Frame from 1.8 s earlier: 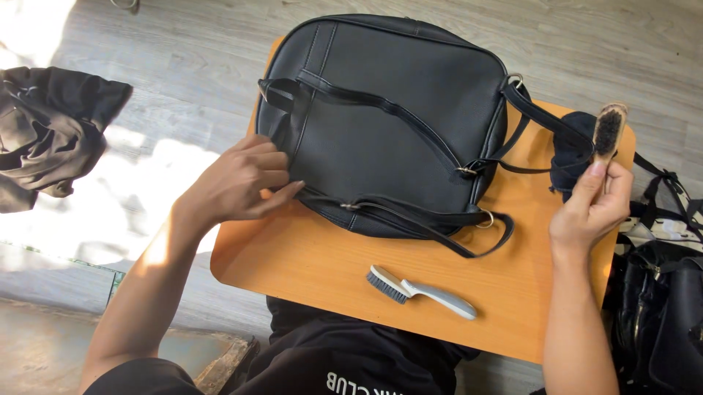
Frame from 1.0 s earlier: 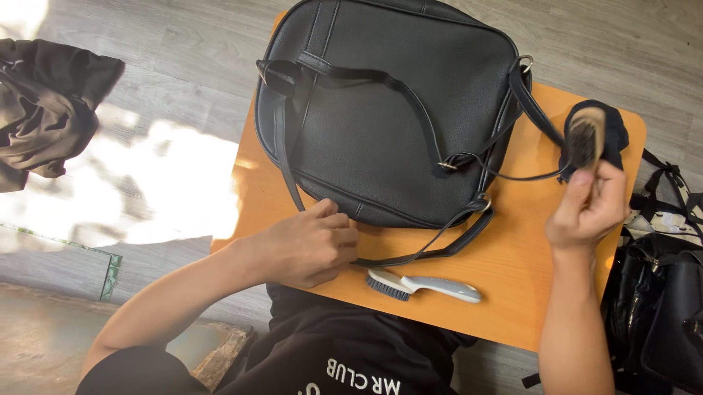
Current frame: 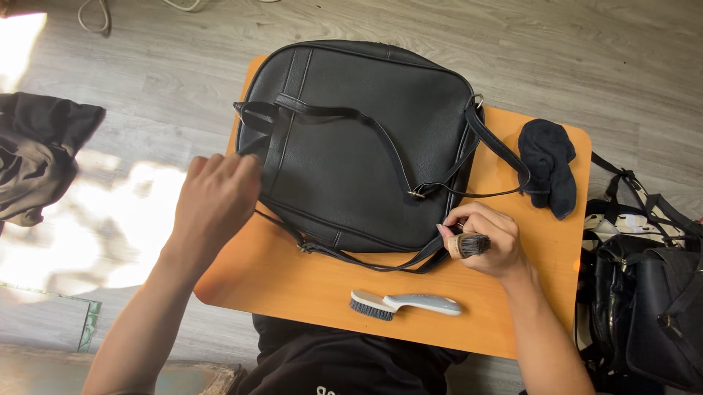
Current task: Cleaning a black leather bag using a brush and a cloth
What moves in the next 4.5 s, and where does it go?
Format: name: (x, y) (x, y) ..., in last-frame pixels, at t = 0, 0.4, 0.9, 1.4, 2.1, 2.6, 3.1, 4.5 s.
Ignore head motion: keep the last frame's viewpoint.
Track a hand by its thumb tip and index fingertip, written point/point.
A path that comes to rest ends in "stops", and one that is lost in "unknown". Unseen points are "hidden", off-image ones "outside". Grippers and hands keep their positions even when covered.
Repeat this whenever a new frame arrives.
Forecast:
black leather bag: (357, 146) (357, 147) (358, 148) (377, 154) (376, 156) (371, 151) (374, 154) (389, 150)
wooden brush: (466, 245) (466, 241) (466, 243) (495, 222) (541, 192) (556, 229) (534, 226) (535, 223)
left hand: (247, 175)/(250, 173) (245, 156)/(222, 129) (246, 146)/(237, 153) (272, 171)/(262, 172) (346, 157)/(338, 140) (338, 159)/(336, 125) (426, 163)/(429, 134) (335, 81)/(336, 49)
right hand: (443, 223)/(471, 246) (443, 223)/(468, 243) (442, 222)/(465, 243) (469, 202)/(486, 230) (536, 201)/(537, 168) (548, 236)/(557, 227) (529, 233)/(540, 229) (533, 236)/(545, 217)

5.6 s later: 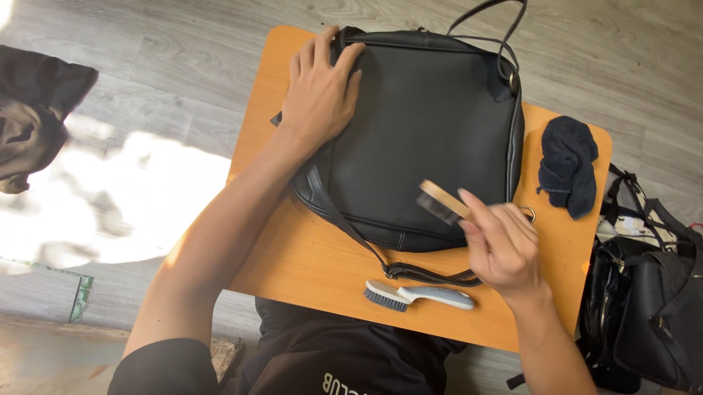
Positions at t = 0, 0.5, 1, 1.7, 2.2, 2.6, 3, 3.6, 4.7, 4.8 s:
wooden brush: (456, 210) (390, 117) (365, 100) (378, 84) (364, 139) (361, 169) (370, 157) (381, 164) (422, 188) (405, 220)
left hand: (357, 73)/(359, 46) (346, 65)/(344, 41) (317, 47)/(313, 24) (321, 51)/(308, 52) (321, 51)/(308, 53) (322, 50)/(308, 52) (322, 51)/(311, 56) (323, 52)/(311, 54) (391, 105)/(389, 79) (389, 101)/(389, 76)
right hand: (469, 219)/(467, 193) (410, 130)/(386, 101) (380, 105)/(360, 86) (392, 95)/(382, 77) (385, 140)/(359, 127) (376, 171)/(355, 158) (386, 166)/(373, 145) (394, 177)/(384, 152) (433, 198)/(430, 180) (418, 223)/(409, 207)

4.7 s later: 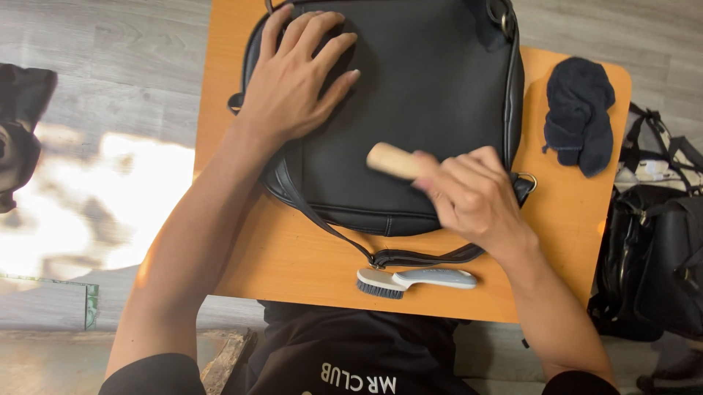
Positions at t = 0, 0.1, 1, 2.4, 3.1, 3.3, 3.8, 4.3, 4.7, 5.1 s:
wooden brush: (406, 167) (389, 206) (399, 194) (441, 207) (509, 192) (487, 195) (442, 183) (448, 149) (447, 133) (487, 94)
right hand: (420, 176)/(414, 156) (405, 208)/(392, 191) (422, 200)/(407, 185) (451, 218)/(449, 192) (505, 208)/(524, 189) (494, 217)/(497, 193) (445, 202)/(456, 172) (452, 174)/(465, 144) (455, 160)/(466, 128) (490, 116)/(513, 88)

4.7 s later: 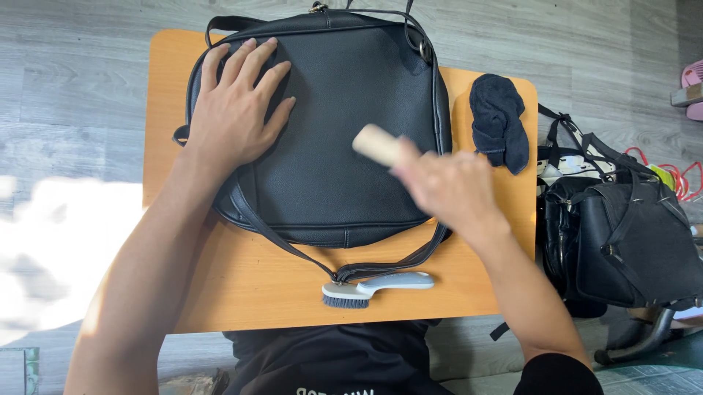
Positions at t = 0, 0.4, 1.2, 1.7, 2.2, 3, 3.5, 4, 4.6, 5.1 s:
wooden brush: (387, 150) (415, 113) (368, 93) (351, 70) (299, 46) (285, 53) (334, 131) (351, 173) (357, 183) (378, 162)
left hand: (294, 101)/(286, 66) (293, 101)/(285, 66) (290, 97)/(281, 63) (243, 54)/(207, 15) (213, 51)/(200, 14) (220, 54)/(204, 18) (222, 55)/(205, 19) (226, 55)/(209, 20) (231, 56)/(212, 21) (234, 56)/(214, 22)
right hand: (397, 173)/(401, 144) (421, 132)/(435, 107) (375, 113)/(384, 95) (354, 92)/(376, 87) (308, 66)/(321, 43) (296, 71)/(309, 52) (348, 150)/(358, 129) (367, 191)/(363, 165) (370, 197)/(367, 178) (385, 181)/(391, 159)

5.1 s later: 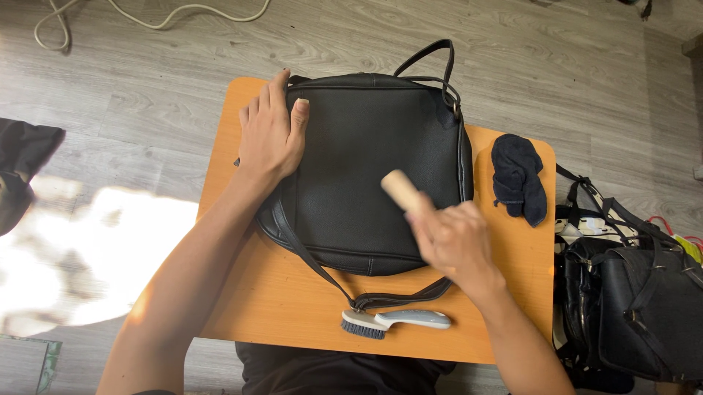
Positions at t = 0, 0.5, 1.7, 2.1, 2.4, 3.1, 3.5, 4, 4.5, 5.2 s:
wooden brush: (408, 197) (421, 188) (387, 214) (390, 210) (382, 223) (395, 208) (387, 215) (382, 224) (387, 216) (389, 214)
right hand: (412, 215)/(419, 196) (426, 201)/(433, 192) (402, 228)/(398, 211) (406, 225)/(401, 220) (393, 234)/(393, 231) (406, 221)/(408, 212) (405, 229)/(420, 241) (396, 236)/(390, 217) (399, 230)/(398, 212) (405, 230)/(403, 208)

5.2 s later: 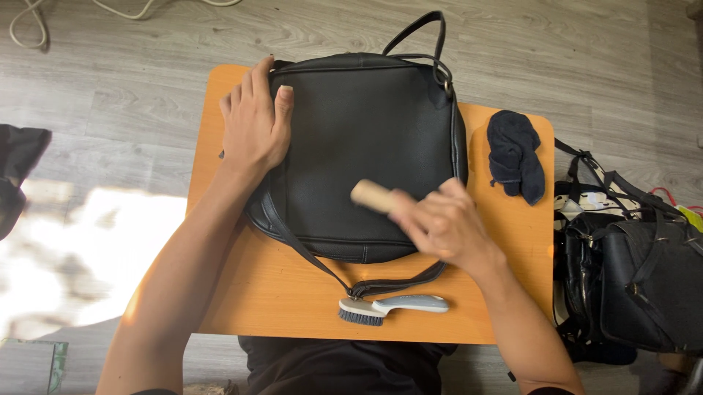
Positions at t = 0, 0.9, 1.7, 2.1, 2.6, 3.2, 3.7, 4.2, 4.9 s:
wooden brush: (381, 201) (447, 218) (525, 244) (504, 254) (489, 276) stops
dark navy cloth: (515, 155) (515, 155) (515, 155) (515, 155) (506, 138) (344, 151) (300, 145) (311, 138) (330, 236)
left hand: (286, 88)/(272, 61) (287, 88)/(274, 61) (288, 87)/(276, 60) (286, 87)/(273, 61) (288, 86)/(272, 62) (277, 81)/(268, 61) (255, 76)/(265, 59) (256, 79)/(266, 63) (287, 88)/(270, 66)
right hand: (397, 216)/(395, 194) (449, 236)/(452, 216) (510, 252)/(518, 241) (490, 260)/(507, 243) (494, 155)/(509, 125) (348, 174)/(336, 151) (298, 164)/(287, 144) (314, 152)/(292, 137) (326, 247)/(304, 240)

